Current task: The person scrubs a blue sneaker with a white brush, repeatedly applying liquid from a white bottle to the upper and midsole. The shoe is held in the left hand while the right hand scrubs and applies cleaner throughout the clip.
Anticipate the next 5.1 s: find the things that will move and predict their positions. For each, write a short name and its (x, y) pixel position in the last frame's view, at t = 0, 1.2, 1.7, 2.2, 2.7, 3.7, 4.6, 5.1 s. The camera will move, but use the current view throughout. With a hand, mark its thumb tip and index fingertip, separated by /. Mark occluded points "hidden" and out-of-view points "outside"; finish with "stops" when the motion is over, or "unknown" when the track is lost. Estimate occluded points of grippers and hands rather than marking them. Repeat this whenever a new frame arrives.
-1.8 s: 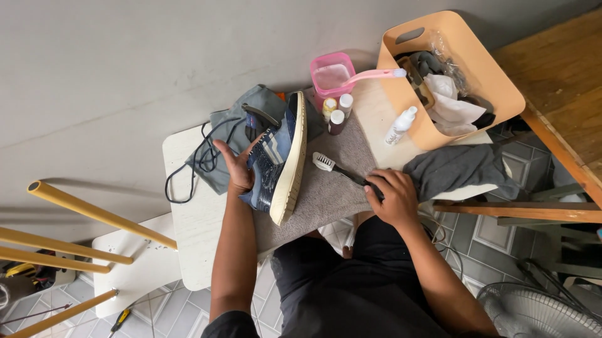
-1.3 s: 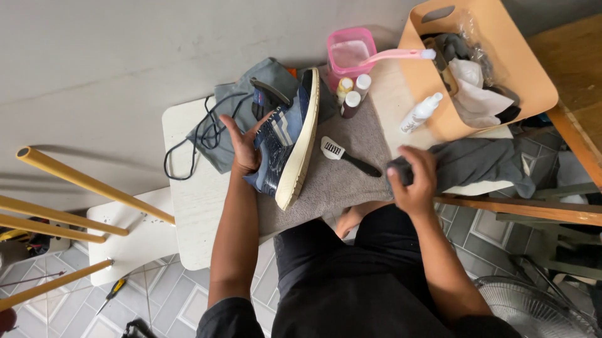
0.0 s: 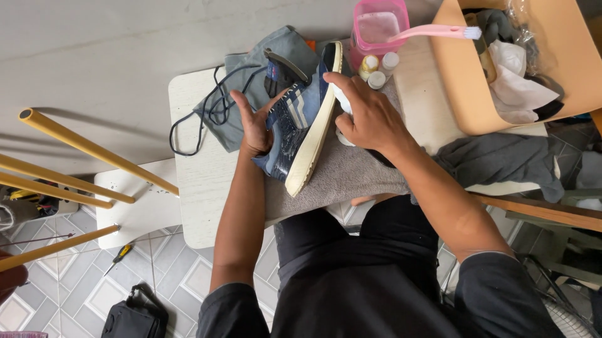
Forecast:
white brush with black handle: (369, 150) (369, 150) (405, 71) (386, 22) (388, 42) (320, 119) (336, 102) (339, 80)
white spray bottle: (342, 103) (440, 98) stops
left hand: (227, 95)/(297, 79) (237, 90)/(300, 85) (231, 92)/(297, 81) (231, 95)/(299, 87) (233, 96)/(295, 89) (228, 102)/(290, 89) stops
right hand: (349, 117)/(326, 78) (387, 143)/(400, 122) (413, 84)/(416, 77) (404, 32)/(399, 19) (401, 57)/(399, 46) (331, 129)/(319, 119) (345, 116)/(333, 106) (345, 96)/(338, 81)

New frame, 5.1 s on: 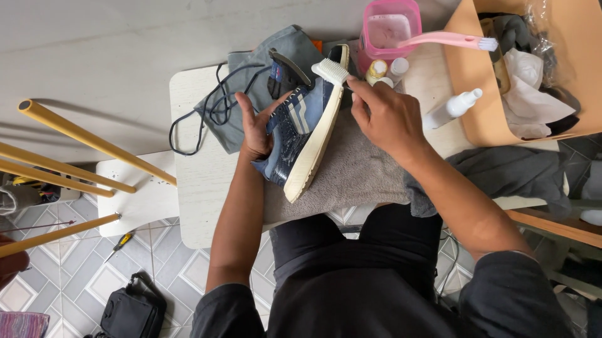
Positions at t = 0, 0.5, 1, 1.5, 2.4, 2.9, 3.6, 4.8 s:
white brush with black handle: (350, 83) (329, 112) (320, 116) (325, 111) (315, 123) (322, 156) (329, 138) (344, 113)
right hand: (354, 97)/(347, 81) (335, 125)/(326, 114) (328, 128)/(314, 119) (329, 122)/(320, 110) (320, 128)/(307, 121) (329, 164)/(318, 156) (336, 147)/(325, 140) (352, 117)/(340, 110)

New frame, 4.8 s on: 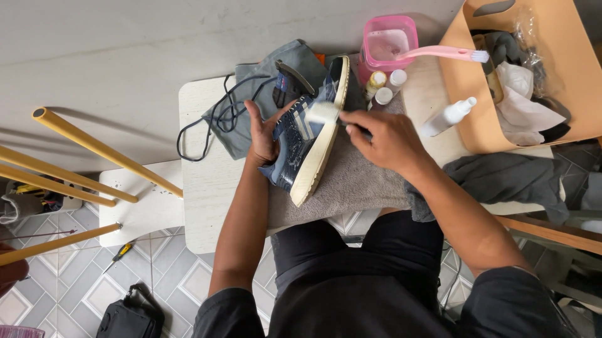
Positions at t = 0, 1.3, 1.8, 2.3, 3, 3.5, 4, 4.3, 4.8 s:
white brush with black handle: (343, 120) (310, 148) (307, 147) (316, 146) (301, 163) (391, 93) (394, 43) (404, 38) (368, 80)
right hand: (351, 124)/(339, 118) (317, 156)/(305, 152) (311, 152)/(302, 146) (323, 155)/(310, 149) (309, 166)/(294, 162) (391, 113)/(393, 86) (399, 51)/(398, 53) (412, 45)/(404, 32) (378, 89)/(366, 70)

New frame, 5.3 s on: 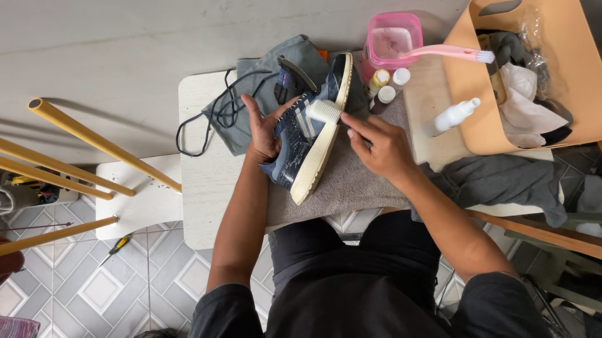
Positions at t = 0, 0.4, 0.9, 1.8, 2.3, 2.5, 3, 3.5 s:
white brush with black handle: (345, 122) (332, 138) (340, 129) (331, 150) (332, 130) (341, 117) (338, 112) (333, 122)
right hand: (352, 132)/(341, 115) (342, 145)/(329, 132) (347, 140)/(336, 125) (341, 157)/(328, 144) (339, 142)/(326, 127) (344, 124)/(336, 107) (343, 125)/(337, 107) (341, 134)/(327, 119)

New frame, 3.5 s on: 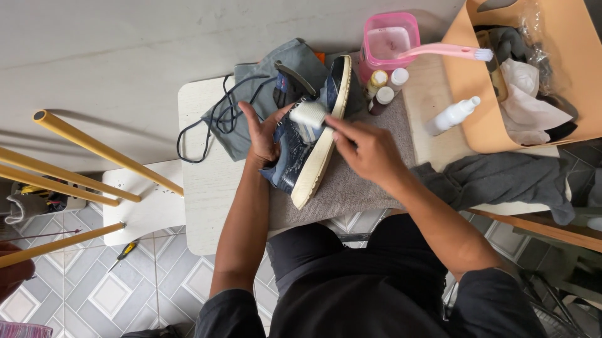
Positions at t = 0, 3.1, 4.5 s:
blue sneaker with cream sole: (307, 132) (311, 155) (311, 155)
white brush with black handle: (329, 124) (379, 171) (387, 166)
left hand: (238, 111)/(300, 105) (81, 256)/(78, 217) unknown
right hand: (338, 136)/(323, 120) (383, 184)/(380, 167) (391, 179)/(391, 163)

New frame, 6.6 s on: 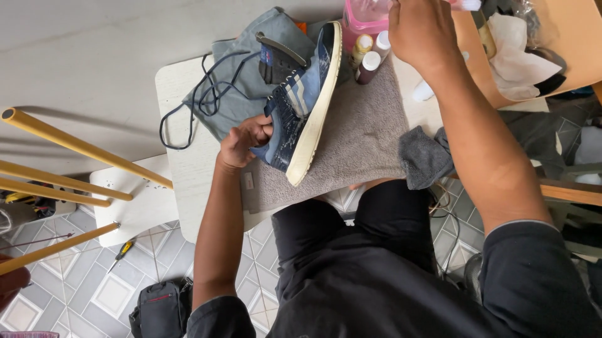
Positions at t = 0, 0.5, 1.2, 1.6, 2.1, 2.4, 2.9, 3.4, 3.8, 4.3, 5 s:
blue sneaker with cream sole: (300, 103) (300, 109) (299, 104) (298, 104) (302, 104) (304, 105) (302, 105) (269, 76) (273, 80) (270, 84) (267, 85)
white brush with black handle: (376, 31) (355, 53) (298, 144) (293, 138) (296, 140) (298, 154) (376, 86) (372, 120) stops
white spray bottle: (424, 90) (424, 90) (424, 90) (424, 90) (424, 90) (424, 90) (424, 90) (424, 90) (432, 97) (326, 156) (336, 150)
left hand: (234, 131)/(283, 124) (234, 126)/(287, 122) (219, 120)/(281, 124) (214, 120)/(281, 129) (216, 122)/(286, 125) (216, 124)/(289, 129) (212, 130)/(281, 121) (243, 152)/(266, 109) (259, 153)/(275, 112) (250, 153)/(270, 96) (223, 121)/(261, 75)
right hand: (397, 5)/(401, 11) (371, 61)/(355, 47) (311, 144)/(300, 132) (306, 137)/(292, 127) (308, 141)/(294, 131) (311, 146)/(295, 137) (379, 107)/(377, 87) (420, 96)/(485, 68) (414, 100)/(444, 72) (322, 164)/(317, 136) (326, 154)/(329, 123)

